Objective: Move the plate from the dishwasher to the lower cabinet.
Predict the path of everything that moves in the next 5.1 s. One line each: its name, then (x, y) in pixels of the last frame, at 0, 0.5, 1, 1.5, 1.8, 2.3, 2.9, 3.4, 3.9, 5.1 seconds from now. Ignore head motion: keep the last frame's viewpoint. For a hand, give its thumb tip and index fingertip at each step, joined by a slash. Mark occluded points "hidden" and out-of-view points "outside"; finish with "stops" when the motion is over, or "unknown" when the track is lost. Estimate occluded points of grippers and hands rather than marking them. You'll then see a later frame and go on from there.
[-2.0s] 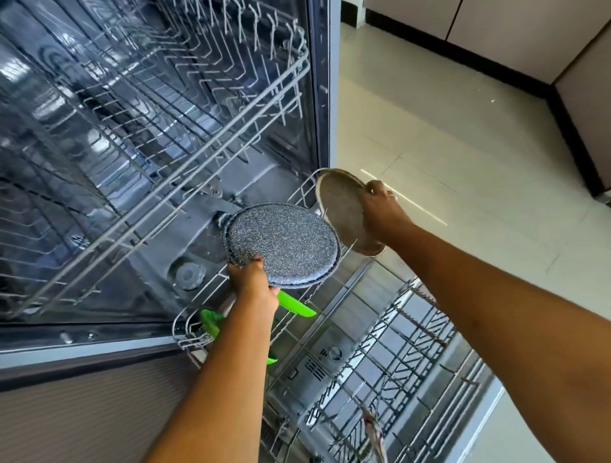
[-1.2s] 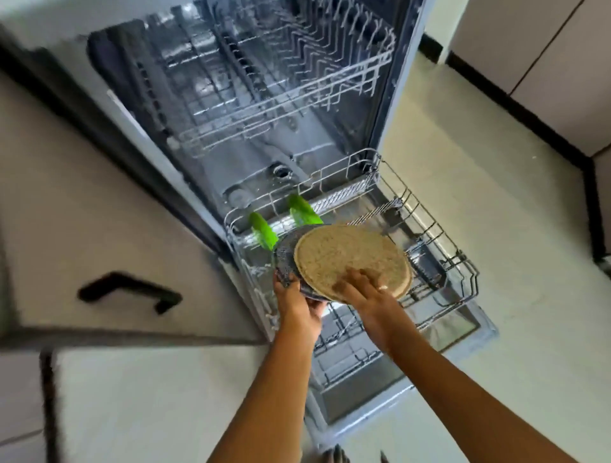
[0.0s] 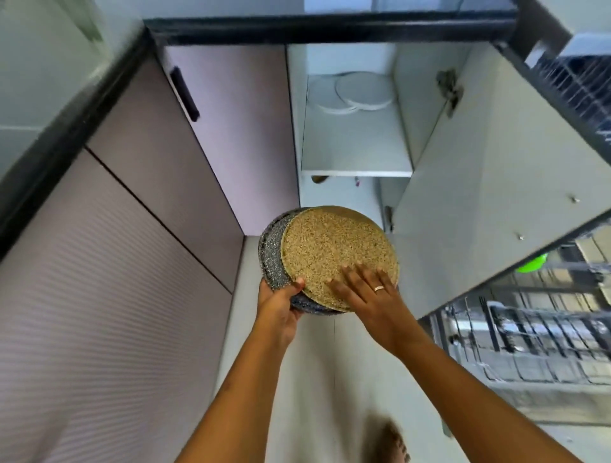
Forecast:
dark grey speckled plate: (298, 262) (338, 149) (339, 124) (334, 118) (333, 124) (334, 121) (335, 105) (334, 115) (334, 114) (335, 108)
tan speckled plate: (340, 257) (376, 159) (382, 136) (382, 116) (378, 130) (375, 131) (379, 120) (374, 126) (371, 123) (371, 110)
left hand: (306, 285)/(288, 267) (353, 157)/(336, 152) (347, 126)/(330, 123) (325, 125)/(322, 127) (339, 136)/(320, 123) (342, 144)/(327, 126) (331, 137)/(328, 120) (332, 138)/(327, 125) (330, 147)/(344, 143) (332, 160)/(339, 145)
right hand: (360, 300)/(337, 277) (390, 189)/(376, 166) (390, 156)/(382, 132) (388, 126)/(379, 111) (385, 142)/(371, 134) (378, 142)/(368, 133) (384, 143)/(375, 117) (380, 144)/(366, 125) (373, 143)/(364, 129) (365, 154)/(369, 136)

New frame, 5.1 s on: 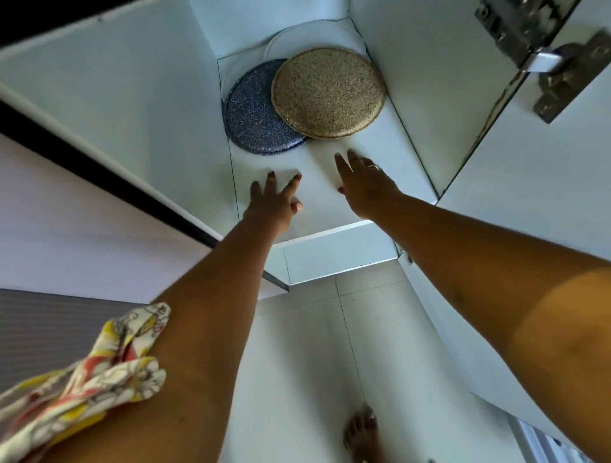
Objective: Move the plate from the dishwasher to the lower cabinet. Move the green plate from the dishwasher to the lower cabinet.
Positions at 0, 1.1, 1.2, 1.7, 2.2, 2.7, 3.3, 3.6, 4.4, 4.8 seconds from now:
green plastic plate: hidden outside outside outside outside (573, 258) outside outside outside outside
left hand: (291, 202)/(296, 172) outside outside outside outside outside/(597, 264) outside outside outside outside
right hand: (342, 182)/(341, 147) outside outside outside outside outside outside outside outside outside

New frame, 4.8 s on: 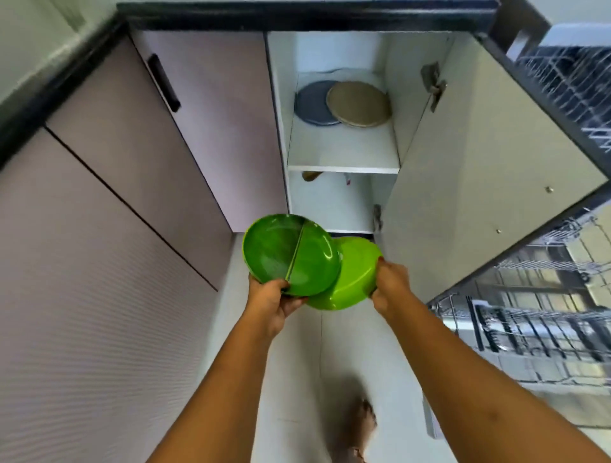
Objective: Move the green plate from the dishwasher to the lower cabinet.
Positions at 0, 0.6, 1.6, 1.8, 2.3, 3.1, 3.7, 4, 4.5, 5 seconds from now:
green plastic plate: (291, 255) (340, 116) (321, 127) (320, 126) (318, 119) stops
green plastic plate: (344, 273) (362, 165) (367, 144) (376, 136) (366, 120) (366, 124) (365, 116) stops
left hand: (288, 285)/(275, 263) (314, 130)/(325, 103) (323, 149)/(336, 122) (330, 152)/(334, 124) (323, 139)/(330, 124) (342, 140)/(343, 113) (340, 136)/(340, 109) (341, 138)/(343, 112) (353, 158)/(353, 130) (380, 200)/(378, 168)
right hand: (370, 257)/(367, 260) (387, 164)/(385, 161) (390, 141)/(383, 140) (400, 134)/(396, 134) (391, 120)/(388, 123) (360, 130)/(386, 130) (361, 139)/(373, 117) (364, 149)/(372, 118) (364, 164)/(371, 133) (379, 201)/(388, 166)

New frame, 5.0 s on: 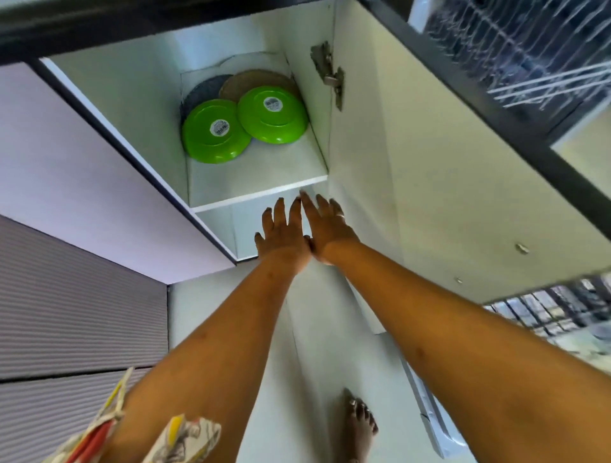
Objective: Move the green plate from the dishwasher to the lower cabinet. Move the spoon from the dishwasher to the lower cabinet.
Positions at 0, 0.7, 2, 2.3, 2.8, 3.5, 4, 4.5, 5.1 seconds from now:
large steel spoon: hidden hidden (489, 342) (489, 330) (439, 325) (442, 321) (450, 330) (447, 406) (234, 390)
small steel spoon: hidden hidden hidden hidden hidden hidden (482, 314) (472, 389) (283, 392)
small steel spoon: hidden hidden hidden hidden hidden hidden hidden (475, 394) (287, 396)
left hand: (307, 236)/(293, 195) (498, 416)/(478, 350) (470, 366)/(480, 368) (484, 361)/(481, 341) (445, 327)/(454, 321) (443, 323)/(456, 331) (448, 331)/(468, 335) (445, 395)/(452, 387) (222, 396)/(213, 381)
right hand: (305, 236)/(305, 189) (494, 399)/(490, 330) (503, 353)/(492, 339) (494, 331)/(490, 322) (495, 332)/(480, 318) (481, 319)/(471, 304) (478, 315)/(476, 311) (452, 374)/(466, 412) (261, 409)/(259, 407)

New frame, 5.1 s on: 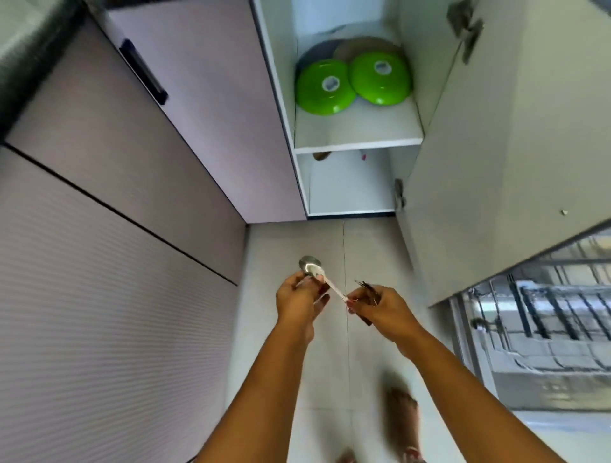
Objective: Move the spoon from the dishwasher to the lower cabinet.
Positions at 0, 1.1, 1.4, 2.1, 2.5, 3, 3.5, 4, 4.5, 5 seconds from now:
large steel spoon: (327, 282) (340, 134) (333, 132) (325, 121) stops
small steel spoon: (368, 291) (352, 133) (344, 131) (333, 118) (333, 119) (328, 129) stops
small steel spoon: (371, 295) hidden hidden hidden hidden hidden (322, 129) (328, 126) (327, 138) (327, 136)
left hand: (321, 280)/(312, 270) (327, 134)/(323, 126) (329, 144)/(317, 127) (325, 136)/(305, 115) (322, 134)/(305, 108) (317, 149)/(309, 128) (319, 151)/(305, 129) (325, 153)/(308, 126) (324, 158)/(307, 131) (325, 166)/(308, 133)
right hand: (349, 299)/(346, 299) (360, 129)/(356, 129) (348, 130)/(348, 129) (345, 117)/(340, 118) (335, 119)/(339, 116) (318, 131)/(314, 127) (325, 130)/(316, 123) (329, 127)/(325, 122) (326, 152)/(318, 128) (335, 147)/(333, 133)

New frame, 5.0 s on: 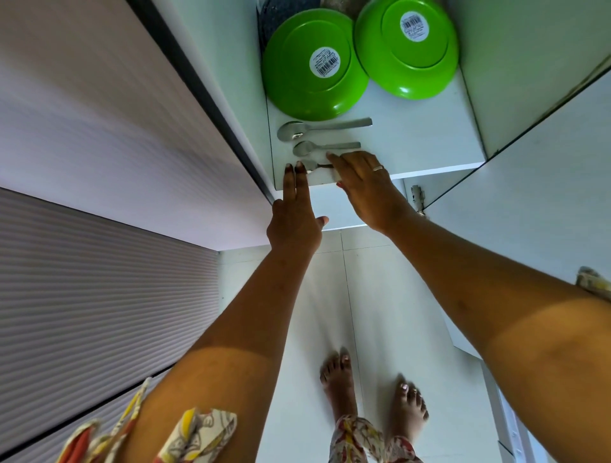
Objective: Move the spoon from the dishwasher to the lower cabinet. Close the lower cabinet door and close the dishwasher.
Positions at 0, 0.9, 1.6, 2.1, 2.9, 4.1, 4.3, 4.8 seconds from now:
cabinet door with black handle: (535, 196) (535, 196) (535, 196) (551, 191) (423, 158) (419, 77) (418, 75) (423, 82)
left hand: (328, 215)/(296, 162) (391, 263)/(347, 215) outside unknown
right hand: (342, 180)/(335, 154) (393, 246)/(400, 198) outside unknown

